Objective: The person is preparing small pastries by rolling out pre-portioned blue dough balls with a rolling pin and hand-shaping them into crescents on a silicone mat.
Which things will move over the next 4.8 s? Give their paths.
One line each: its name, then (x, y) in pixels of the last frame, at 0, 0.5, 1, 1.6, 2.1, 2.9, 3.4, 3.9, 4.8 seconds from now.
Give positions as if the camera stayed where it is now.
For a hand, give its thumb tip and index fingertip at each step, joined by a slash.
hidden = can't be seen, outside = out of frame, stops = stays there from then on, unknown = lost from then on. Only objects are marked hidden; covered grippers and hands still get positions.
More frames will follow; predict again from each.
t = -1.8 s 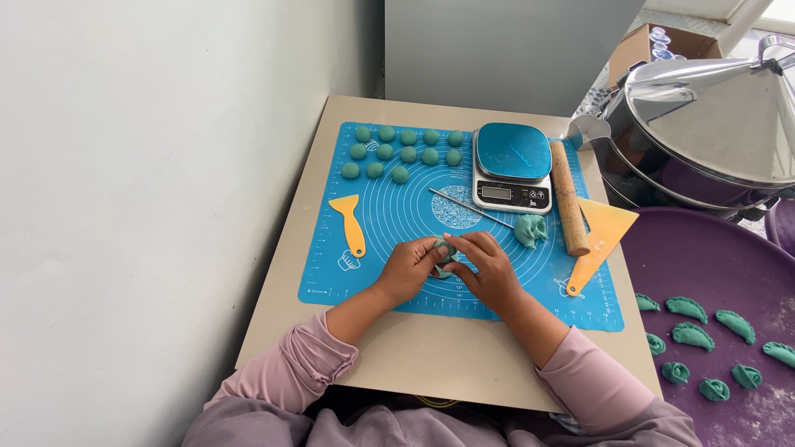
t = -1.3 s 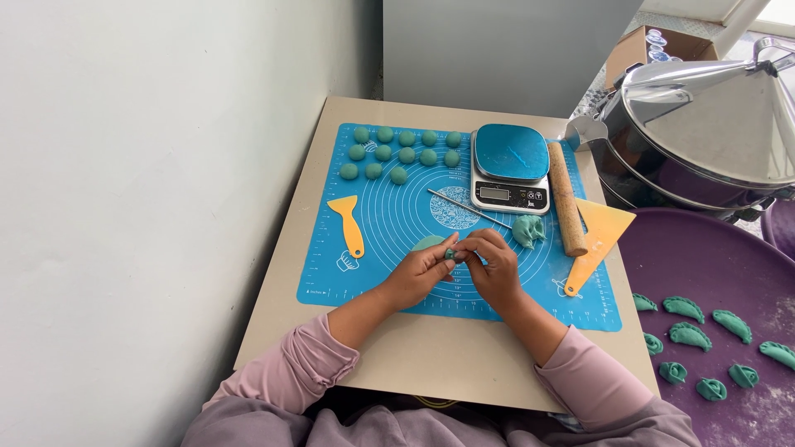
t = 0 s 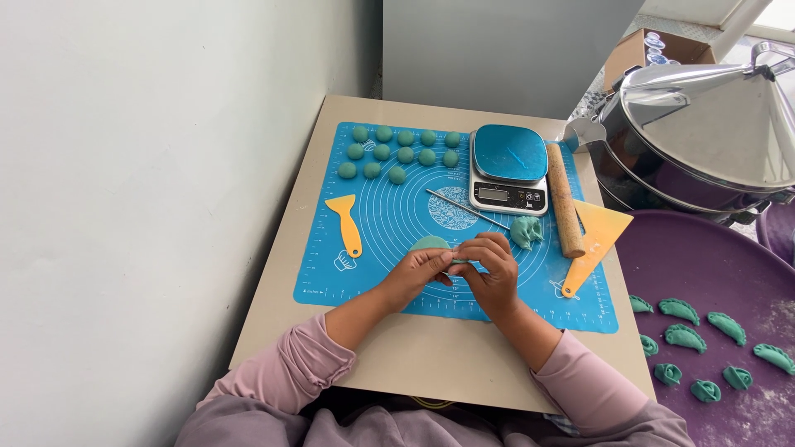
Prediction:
small teal dough piece: (452, 257) (448, 255) (448, 248) (445, 256) (452, 263) (449, 263) (448, 252) (445, 253) (393, 265)
left hand: (448, 255)/(463, 251) (448, 251)/(455, 258) (443, 257)/(456, 236) (440, 247)/(452, 254) (450, 260)/(456, 280) (461, 272)/(460, 257) (450, 252)/(455, 248) (437, 244)/(450, 238) (397, 272)/(384, 233)
right hand: (447, 265)/(454, 254) (446, 259)/(455, 227) (453, 252)/(446, 234) (435, 272)/(439, 234) (439, 281)/(440, 242) (445, 263)/(447, 257) (448, 257)/(450, 238) (447, 255)/(451, 247) (398, 268)/(394, 261)

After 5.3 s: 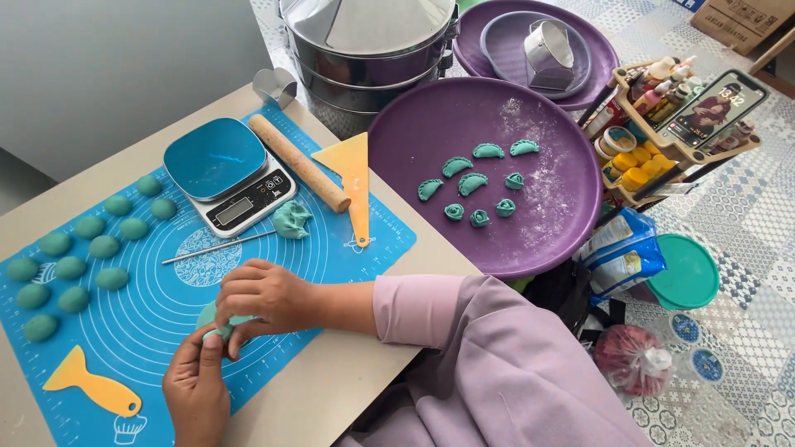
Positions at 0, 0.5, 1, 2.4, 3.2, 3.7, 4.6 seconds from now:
small teal dough piece: (219, 334) (228, 325) (220, 330) (233, 319) (240, 319) (227, 316) hidden
left hand: (213, 336)/(222, 324) (227, 334)/(232, 301) (209, 333)/(232, 345) (235, 321)/(250, 333) (240, 322)/(250, 293) (209, 318)/(236, 297) (251, 332)/(240, 284)
right hand: (229, 346)/(220, 323) (235, 341)/(216, 323) (228, 344)/(201, 320) (234, 324)/(225, 311) (242, 322)/(239, 310) (241, 332)/(217, 294) (247, 290)/(192, 243)

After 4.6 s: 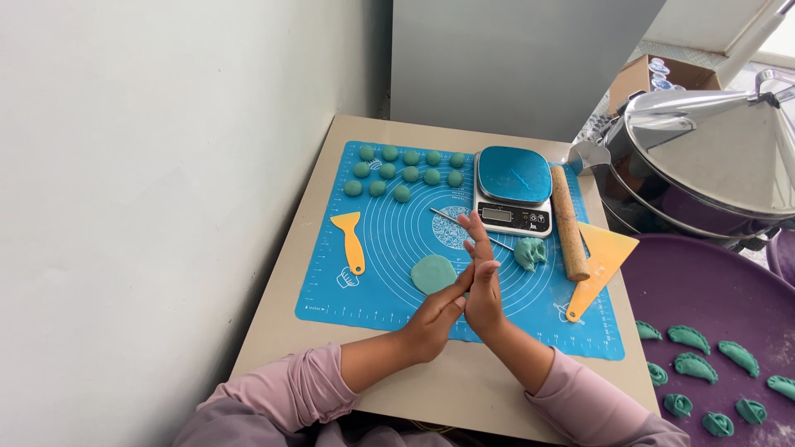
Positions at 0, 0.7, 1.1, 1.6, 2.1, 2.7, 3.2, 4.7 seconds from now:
small teal dough piece: hidden hidden hidden (416, 288) (446, 249) (440, 257) (432, 270) hidden
left hand: (465, 295)/(479, 260) (400, 230)/(398, 205) (382, 238)/(384, 207) (374, 240)/(378, 214) (441, 251)/(445, 245) (443, 257)/(443, 255) (425, 254)/(429, 250) (432, 252)/(448, 256)
right hand: (497, 267)/(474, 214) (452, 289)/(432, 242) (446, 293)/(425, 246) (409, 288)/(425, 247) (438, 255)/(437, 225) (442, 267)/(442, 255) (439, 275)/(437, 266) (515, 229)/(514, 223)

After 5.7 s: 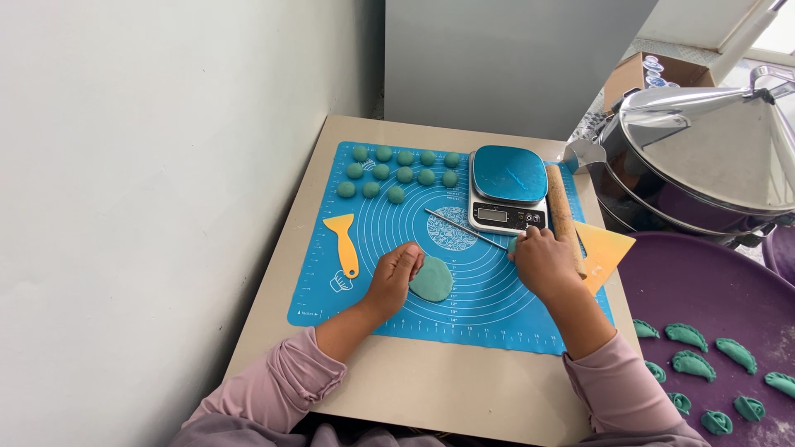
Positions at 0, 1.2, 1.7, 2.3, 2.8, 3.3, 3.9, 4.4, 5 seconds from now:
small teal dough piece: hidden (443, 276) (439, 271) (441, 271) (432, 276) (440, 275) (454, 271) (447, 264) (465, 267)
left hand: (411, 246)/(420, 271) (441, 268)/(453, 279) (446, 270)/(445, 280) (448, 276)/(447, 274) (439, 280)/(442, 278) (453, 279)/(454, 271) (432, 263)/(419, 240) (436, 270)/(430, 254) (422, 251)/(428, 257)
right hand: (515, 253)/(521, 247) (442, 277)/(438, 265) (438, 279)/(442, 256) (440, 276)/(440, 257) (432, 279)/(431, 262) (440, 281)/(440, 269) (446, 273)/(450, 266) (450, 263)/(447, 255) (462, 265)/(458, 260)

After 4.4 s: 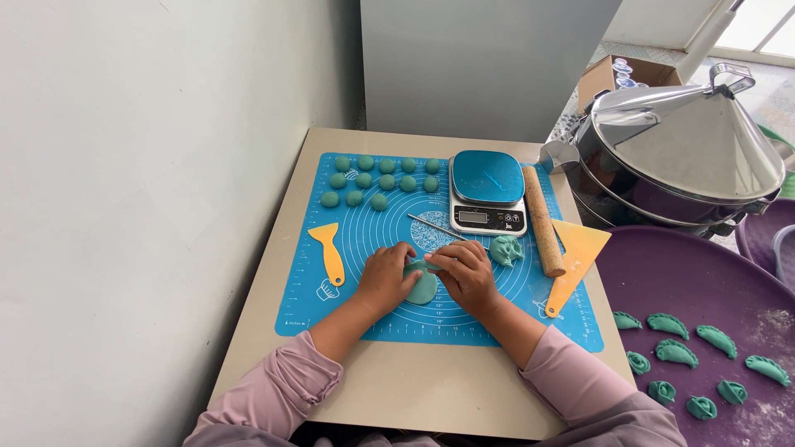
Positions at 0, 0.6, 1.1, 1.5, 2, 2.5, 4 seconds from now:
small teal dough piece: (429, 264) (446, 267) (441, 255) (435, 262) (432, 261) (433, 258) (415, 263)
flat teal dough wrapper: (419, 284) (415, 270) (416, 267) (415, 266) (414, 266) stops
left hand: (419, 272)/(413, 257) (403, 253)/(410, 259) (408, 256)/(415, 248) (404, 254)/(411, 246) (405, 255)/(413, 248) (414, 259)/(415, 244) (417, 261)/(417, 241)
right hand: (432, 264)/(428, 256) (443, 265)/(439, 260) (440, 258)/(434, 248) (432, 261)/(430, 255) (431, 263)/(428, 253) (431, 260)/(430, 247) (417, 270)/(418, 255)

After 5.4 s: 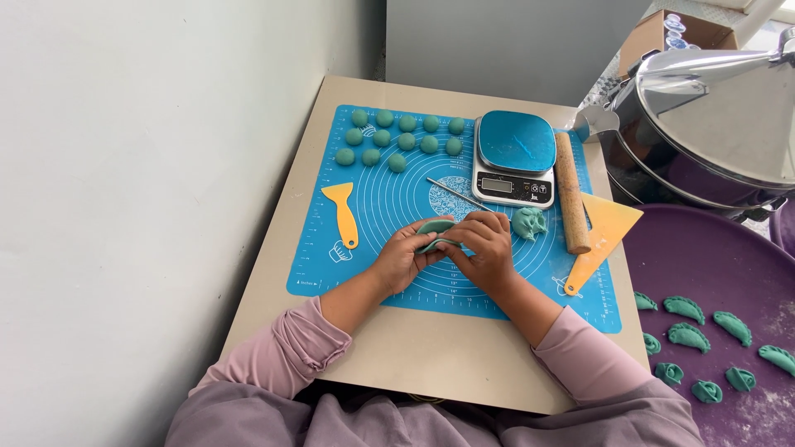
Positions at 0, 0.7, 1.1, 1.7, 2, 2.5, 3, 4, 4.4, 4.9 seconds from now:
left hand: (436, 233)/(450, 218) (445, 233)/(453, 218) (443, 234)/(452, 214) (441, 230)/(447, 211) (443, 233)/(448, 212) (436, 224)/(445, 209) (439, 226)/(444, 211) (451, 253)/(450, 224) (443, 234)/(448, 226) (438, 226)/(440, 221)
right hand: (438, 243)/(442, 237) (449, 226)/(450, 222) (447, 227)/(447, 221) (452, 226)/(449, 210) (451, 227)/(450, 224) (453, 225)/(450, 224) (457, 222)/(453, 227) (440, 237)/(438, 237) (448, 229)/(442, 218) (444, 231)/(445, 228)

